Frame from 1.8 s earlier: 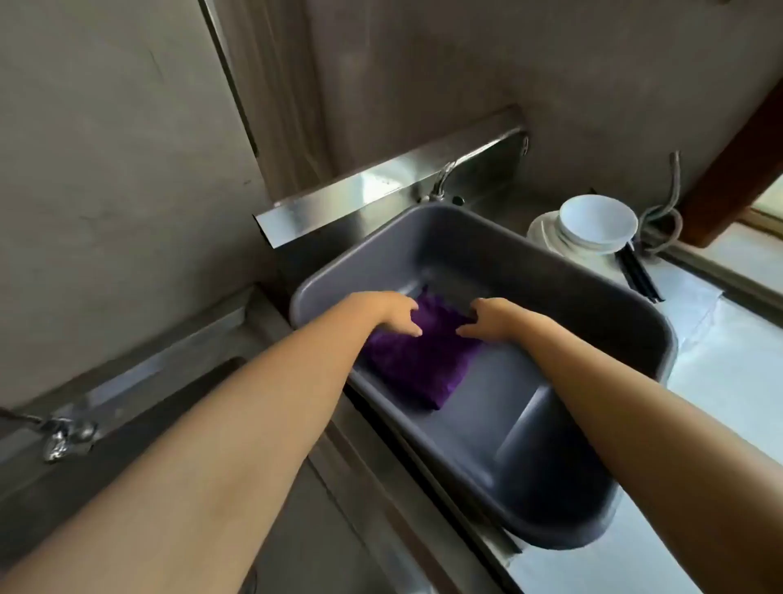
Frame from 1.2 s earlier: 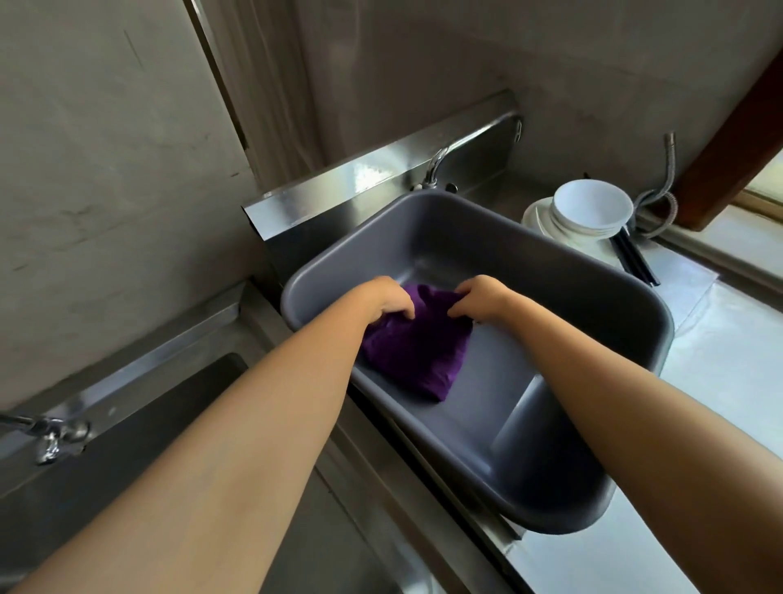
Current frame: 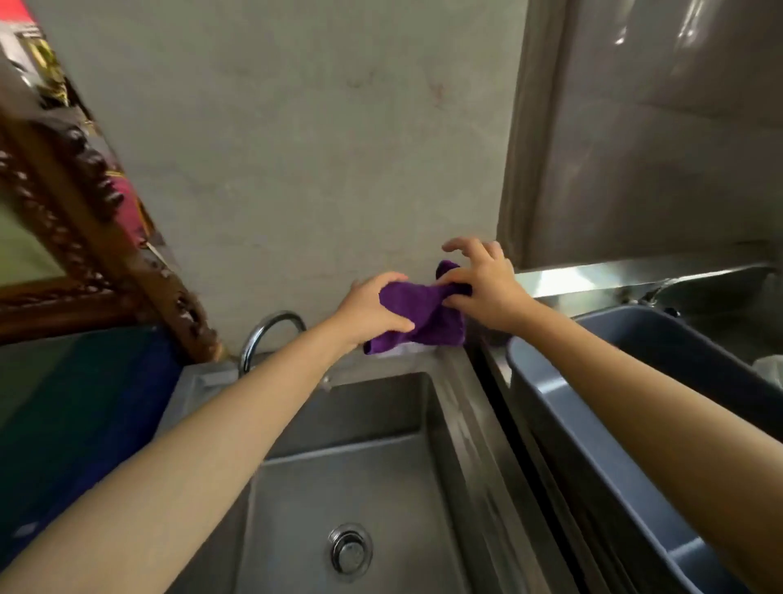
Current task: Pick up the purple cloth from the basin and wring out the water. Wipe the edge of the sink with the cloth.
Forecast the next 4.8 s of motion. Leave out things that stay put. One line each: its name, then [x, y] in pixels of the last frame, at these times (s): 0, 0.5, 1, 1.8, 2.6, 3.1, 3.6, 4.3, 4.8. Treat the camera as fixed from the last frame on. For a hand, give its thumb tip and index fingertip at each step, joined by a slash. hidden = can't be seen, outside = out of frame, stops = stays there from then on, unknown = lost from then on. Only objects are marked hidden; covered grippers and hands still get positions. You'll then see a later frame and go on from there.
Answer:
purple cloth: [420, 314] [209, 369] [104, 450] [173, 470] [198, 415] [183, 434] [194, 417] [155, 518] outside
left hand: [414, 326]/[408, 282] [176, 355]/[177, 342] [67, 445]/[72, 431] [148, 471]/[147, 470] [164, 456]/[156, 437] [173, 454]/[158, 444] [168, 456]/[156, 439] outside/[105, 581] outside
right hand: [444, 296]/[433, 285] [233, 349]/[227, 340] [137, 421]/[137, 413] [195, 436]/[193, 430] [196, 410]/[202, 385] [170, 430]/[189, 401] [184, 409]/[198, 384] [143, 513]/[161, 470] outside

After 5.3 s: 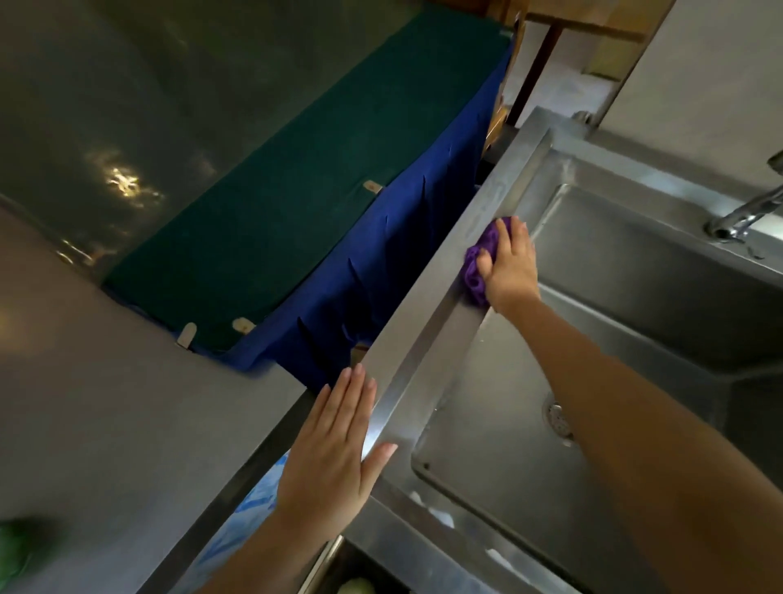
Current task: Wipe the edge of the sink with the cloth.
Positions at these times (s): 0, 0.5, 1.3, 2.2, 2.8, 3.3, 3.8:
purple cloth: [485, 261] [454, 311] [466, 236] [361, 448] [443, 585] outside [452, 589]
left hand: [390, 434]/[365, 383] [392, 437]/[365, 386] [390, 434]/[363, 383] [358, 525]/[327, 458] [363, 588]/[329, 472] outside/[476, 536] [428, 561]/[421, 501]
right hand: [483, 249]/[504, 220] [449, 302]/[465, 268] [461, 222]/[464, 198] [346, 450]/[352, 391] [427, 591]/[445, 519] outside [439, 590]/[457, 543]

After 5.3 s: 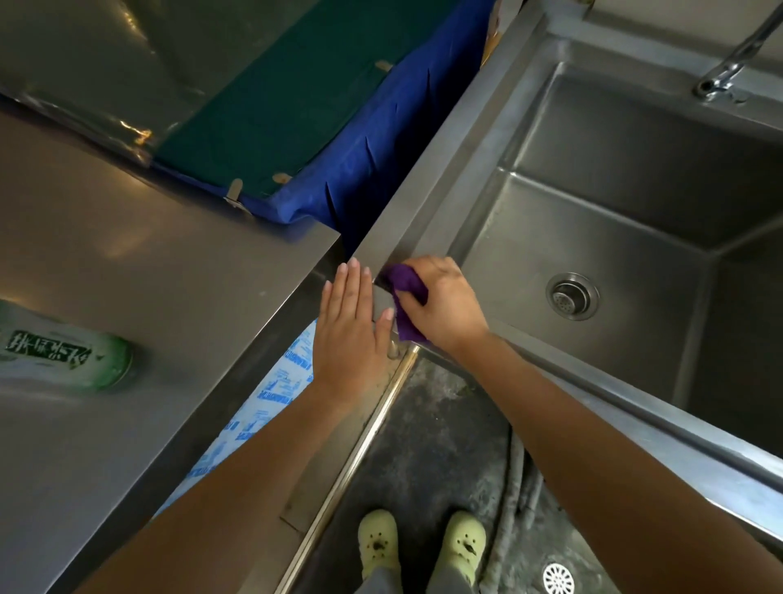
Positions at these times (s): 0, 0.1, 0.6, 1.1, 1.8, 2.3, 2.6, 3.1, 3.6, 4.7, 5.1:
purple cloth: [409, 299] [426, 314] [607, 417] [683, 428] outside outside outside [618, 415] [565, 392] outside outside
left hand: [387, 302]/[362, 268] [390, 305]/[361, 267] [537, 385]/[526, 345] [572, 387]/[549, 355] [702, 444]/[681, 386] [743, 461]/[734, 413] [743, 460]/[734, 412] [560, 363]/[538, 326] [465, 321]/[456, 297] [745, 474]/[722, 416] outside
right hand: [402, 289]/[399, 269] [419, 304]/[422, 282] [609, 406]/[621, 396] [679, 411]/[709, 382] outside outside outside [637, 391]/[626, 407] [587, 371]/[576, 380] outside outside

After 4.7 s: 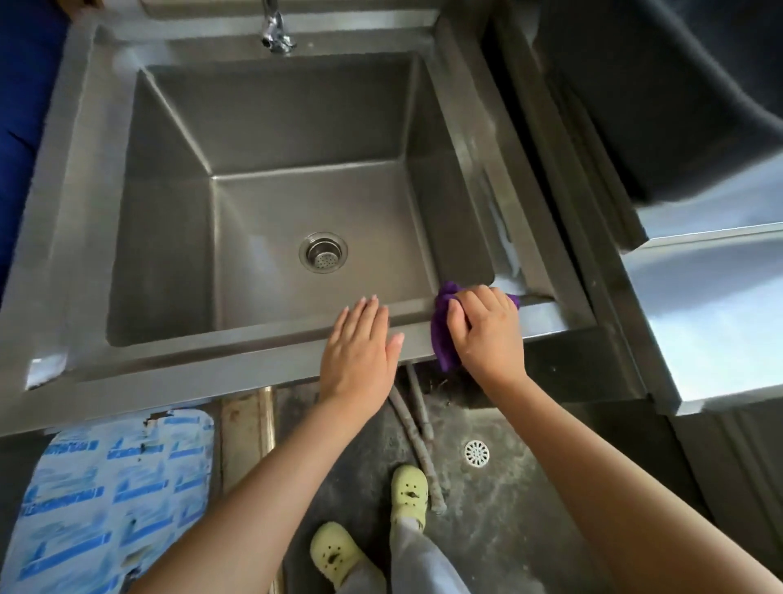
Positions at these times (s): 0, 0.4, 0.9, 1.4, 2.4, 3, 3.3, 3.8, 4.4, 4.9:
purple cloth: [450, 325] [507, 304] [518, 263] [504, 204] [465, 102] [451, 60] [446, 48] [424, 41] [375, 28] [320, 35]
left hand: [401, 327]/[384, 294] [497, 292]/[489, 258] [510, 278]/[519, 240] [496, 209]/[500, 180] [458, 107]/[461, 87] [443, 63]/[446, 46] [440, 52]/[442, 32] [403, 35]/[396, 7] [325, 74]/[298, 40] [328, 80]/[301, 42]
right hand: [455, 297]/[454, 310] [515, 280]/[509, 287] [548, 248]/[542, 226] [518, 241]/[530, 214] [473, 115]/[490, 86] [461, 74]/[473, 46] [454, 58]/[468, 31] [421, 46]/[440, 26] [365, 46]/[380, 27] [336, 52]/[317, 31]

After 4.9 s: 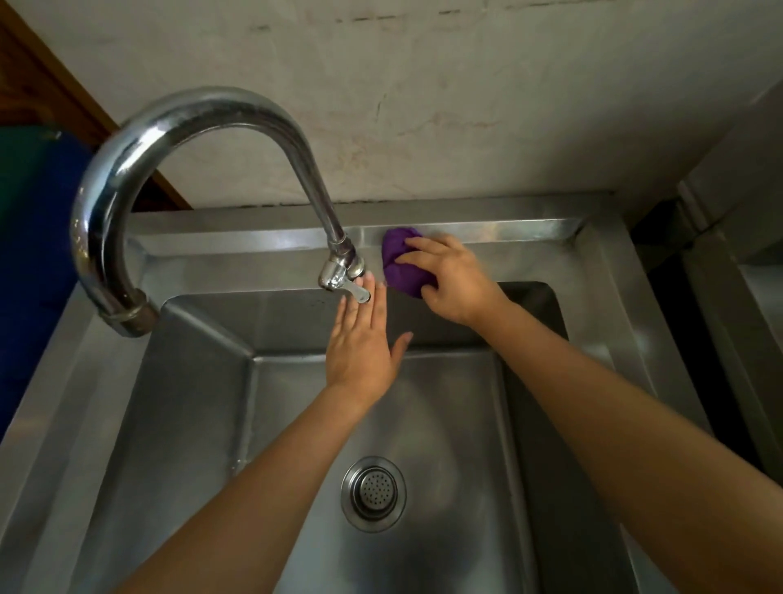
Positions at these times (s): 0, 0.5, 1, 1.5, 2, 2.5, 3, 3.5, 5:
purple cloth: [405, 261] [536, 258] [536, 269] [576, 238] [600, 352] [542, 251] [514, 264] [401, 267] [277, 388]
left hand: [410, 326]/[377, 274] [479, 283]/[458, 234] [479, 288]/[457, 241] [479, 290]/[459, 238] [480, 290]/[459, 238] [445, 290]/[420, 241] [427, 311]/[400, 262] [321, 326]/[297, 280] [259, 364]/[270, 343]
right hand: [426, 285]/[402, 253] [531, 277]/[550, 251] [529, 281]/[552, 247] [569, 250]/[589, 211] [576, 374]/[607, 333] [523, 263]/[551, 230] [502, 275]/[523, 246] [382, 283]/[397, 252] [321, 256]/[341, 291]

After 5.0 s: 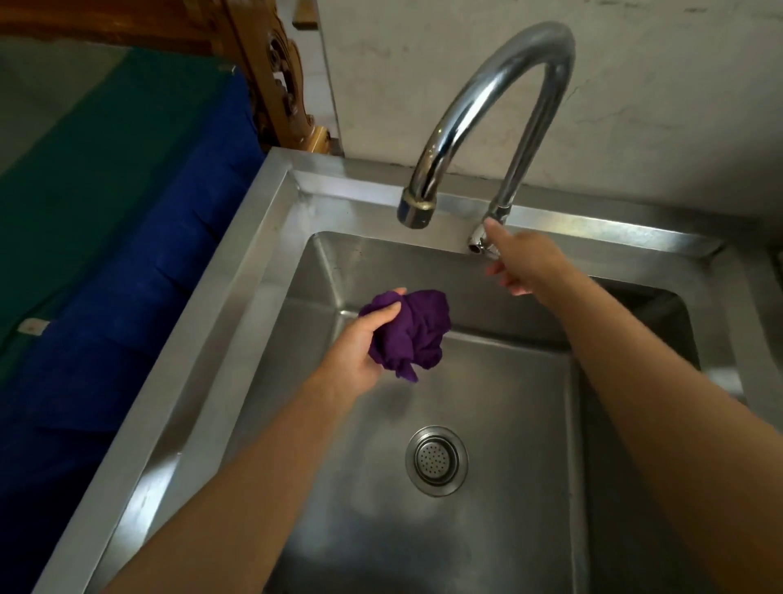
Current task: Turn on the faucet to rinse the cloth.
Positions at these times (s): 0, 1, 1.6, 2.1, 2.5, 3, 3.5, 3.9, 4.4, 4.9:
purple cloth: [411, 331] [400, 313] [419, 319] [400, 332] [401, 327] [415, 321] [400, 306] [404, 314] [411, 320] [395, 314]
left hand: [403, 305]/[410, 290] [374, 276]/[399, 273] [391, 273]/[427, 288] [387, 281]/[416, 294] [385, 268]/[400, 290] [395, 269]/[414, 293] [360, 272]/[396, 300] [391, 271]/[402, 272] [399, 278]/[415, 305] [382, 283]/[412, 300]
right hand: [483, 218]/[485, 257] [470, 231]/[475, 249] [460, 273]/[464, 263] [383, 290]/[392, 285] [419, 267]/[416, 276] [419, 249]/[415, 280] [417, 322]/[402, 298] [419, 305]/[405, 308] [423, 264]/[421, 295] [375, 290]/[393, 292]

